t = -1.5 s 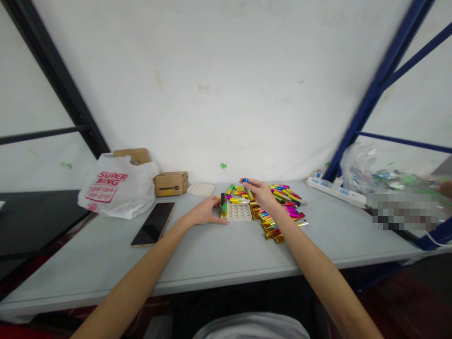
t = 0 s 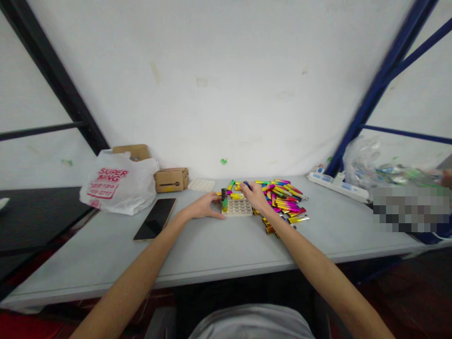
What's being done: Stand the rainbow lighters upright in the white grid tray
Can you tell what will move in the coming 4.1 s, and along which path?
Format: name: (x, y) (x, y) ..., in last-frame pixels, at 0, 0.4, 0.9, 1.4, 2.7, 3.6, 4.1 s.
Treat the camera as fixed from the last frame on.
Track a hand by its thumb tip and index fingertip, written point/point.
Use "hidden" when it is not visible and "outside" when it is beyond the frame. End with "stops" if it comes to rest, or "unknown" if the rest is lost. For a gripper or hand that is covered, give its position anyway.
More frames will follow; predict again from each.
blue-topped rainbow lighter: (247, 186) (245, 187) (239, 194) (228, 203) (221, 205) stops
right hand: (239, 183)/(245, 193) (239, 184)/(245, 194) (231, 190)/(237, 197) (224, 205)/(235, 209) (248, 188)/(246, 187) (247, 182)/(248, 180) (249, 174)/(250, 176)

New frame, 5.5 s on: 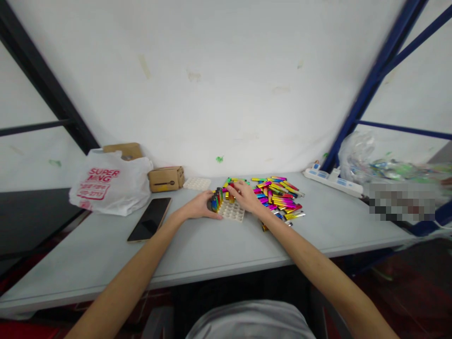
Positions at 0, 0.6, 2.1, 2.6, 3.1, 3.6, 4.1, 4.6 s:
green-topped rainbow lighter: (242, 182) (242, 182) (242, 174) (244, 184) (242, 188) (240, 184) (229, 194) (223, 197)
right hand: (227, 185)/(233, 194) (223, 197)/(229, 200) (242, 174)/(241, 173) (241, 174)/(240, 181) (239, 174)/(242, 191) (230, 180)/(227, 184) (226, 191)/(230, 194) (222, 200)/(231, 203)

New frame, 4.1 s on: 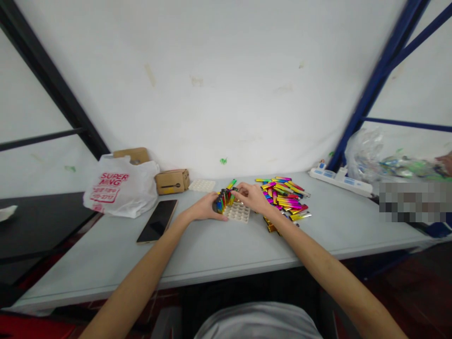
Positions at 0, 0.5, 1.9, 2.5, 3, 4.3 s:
green-topped rainbow lighter: hidden hidden (251, 182) (249, 187) (249, 188) (230, 200)
right hand: (231, 192)/(235, 195) (228, 201)/(236, 205) (244, 182)/(248, 182) (243, 177)/(244, 187) (244, 186)/(250, 193) (228, 199)/(238, 206)

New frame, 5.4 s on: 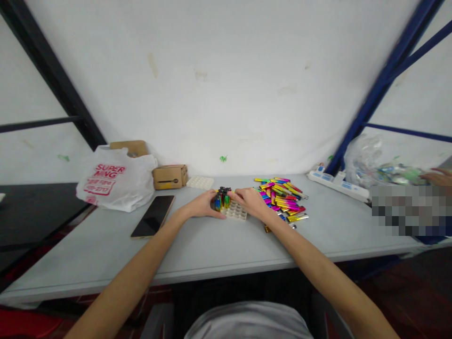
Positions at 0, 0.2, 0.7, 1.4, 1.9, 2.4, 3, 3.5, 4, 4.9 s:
pink-topped rainbow lighter: hidden hidden (270, 185) (255, 176) (246, 187) (251, 185) (254, 185) (237, 197) (224, 203) (225, 203)
right hand: (228, 194)/(236, 202) (253, 177)/(252, 180) (269, 186)/(264, 186) (253, 173)/(255, 178) (243, 181)/(239, 188) (243, 179)/(249, 190) (247, 180)/(253, 190) (231, 193)/(241, 203) (222, 204)/(228, 202) (276, 192)/(278, 188)

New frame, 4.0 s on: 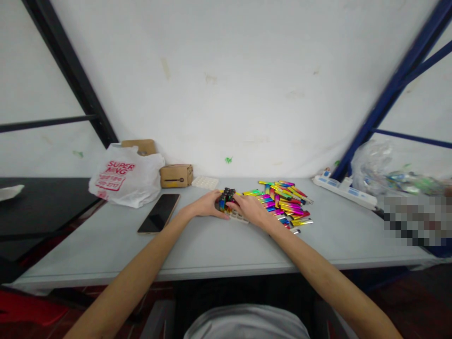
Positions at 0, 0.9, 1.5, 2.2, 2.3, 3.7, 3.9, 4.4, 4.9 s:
green-topped rainbow lighter: hidden (284, 190) (277, 185) (254, 188) (254, 191) hidden (241, 201) (232, 206) (227, 207)
right hand: (226, 205)/(231, 203) (279, 196)/(282, 191) (278, 186)/(276, 179) (251, 182)/(247, 183) (251, 180)/(248, 191) unknown

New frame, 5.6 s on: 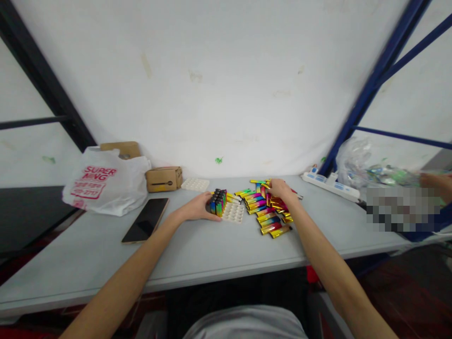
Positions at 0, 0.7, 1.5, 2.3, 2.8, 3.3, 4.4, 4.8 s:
gold rainbow lighter: (268, 186) (252, 174) (241, 194) (233, 194) (229, 198) stops
gold and green rainbow lighter: hidden hidden hidden hidden hidden (243, 193) (244, 192) (246, 183)
right hand: (271, 189)/(270, 187) (253, 167)/(252, 172) (238, 184)/(242, 200) (231, 191)/(232, 191) (227, 198)/(229, 198) (241, 192)/(240, 192) (248, 193)/(244, 193) (249, 183)/(248, 185)

